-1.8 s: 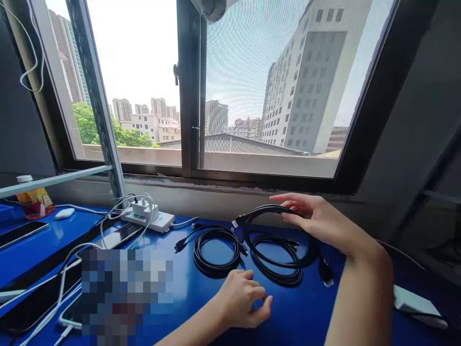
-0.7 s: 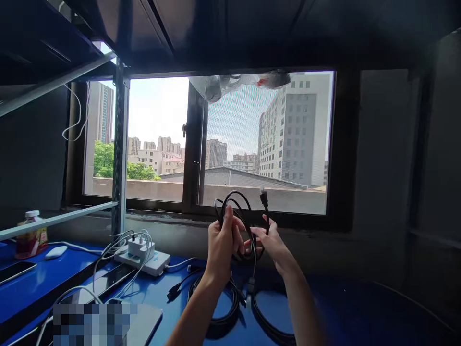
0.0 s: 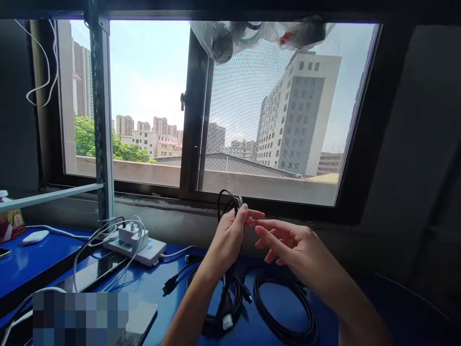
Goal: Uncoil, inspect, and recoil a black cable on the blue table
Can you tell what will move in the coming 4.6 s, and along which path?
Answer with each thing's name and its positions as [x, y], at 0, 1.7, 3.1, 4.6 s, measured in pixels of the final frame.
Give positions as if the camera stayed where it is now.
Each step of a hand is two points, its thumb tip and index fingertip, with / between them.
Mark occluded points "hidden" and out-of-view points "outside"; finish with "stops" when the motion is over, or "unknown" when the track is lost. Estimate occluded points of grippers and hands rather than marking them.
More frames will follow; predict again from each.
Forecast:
black cable: [229, 245] [241, 208] [248, 221] [260, 226]
left hand: [249, 199]/[263, 217] [147, 180]/[160, 188] [145, 181]/[163, 187] [185, 172]/[196, 189]
right hand: [254, 226]/[248, 232] [346, 202]/[336, 196] [281, 214]/[270, 208] [296, 208]/[289, 199]

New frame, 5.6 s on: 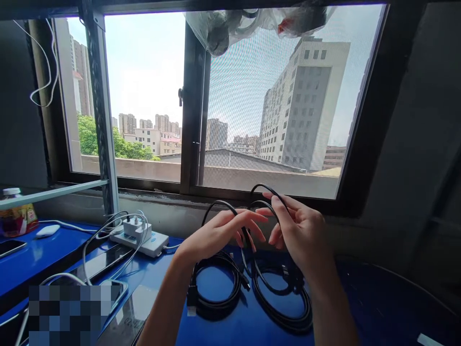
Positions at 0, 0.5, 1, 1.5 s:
black cable: [251, 240] [238, 248] [236, 226] [241, 246]
left hand: [259, 211]/[273, 226] [235, 198]/[246, 228] [225, 182]/[228, 182] [226, 185]/[246, 195]
right hand: [270, 194]/[260, 193] [250, 198]/[236, 196] [276, 187]/[278, 182] [227, 221]/[225, 208]

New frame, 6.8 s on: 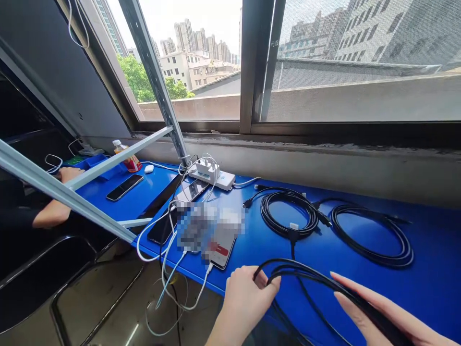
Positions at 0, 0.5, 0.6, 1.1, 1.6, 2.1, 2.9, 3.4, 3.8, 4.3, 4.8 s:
black cable: [317, 284] [299, 295] [292, 300] [327, 280] [304, 262] [305, 265] [308, 267] [308, 269] [303, 267] [305, 273] [305, 250]
left hand: [279, 275]/[267, 293] [294, 268]/[304, 313] [301, 267]/[317, 302] [295, 253]/[296, 254] [280, 263]/[281, 242] [281, 264]/[289, 255] [280, 265]/[280, 259] [280, 265]/[279, 258] [280, 265]/[280, 257] [281, 269]/[284, 259] [279, 245]/[271, 237]

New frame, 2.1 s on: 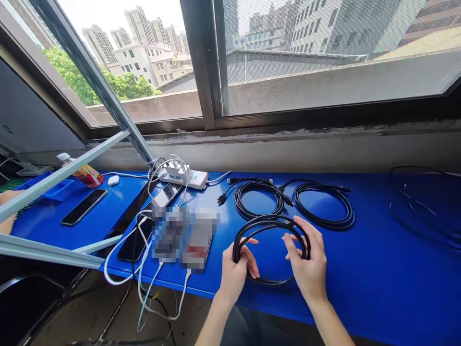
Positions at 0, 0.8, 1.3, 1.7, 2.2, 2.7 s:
black cable: [272, 250] [273, 252] [274, 253] [270, 253] [271, 258] [270, 236]
left hand: [251, 254]/[259, 244] [251, 255]/[251, 249] [250, 256]/[250, 249] [250, 256]/[251, 247] [251, 260]/[255, 249] [248, 237]/[244, 230]
right hand: [284, 233]/[289, 219] [294, 237]/[288, 248] [304, 235]/[280, 222] [297, 231]/[284, 227] [278, 239]/[289, 221] [280, 210]/[287, 205]

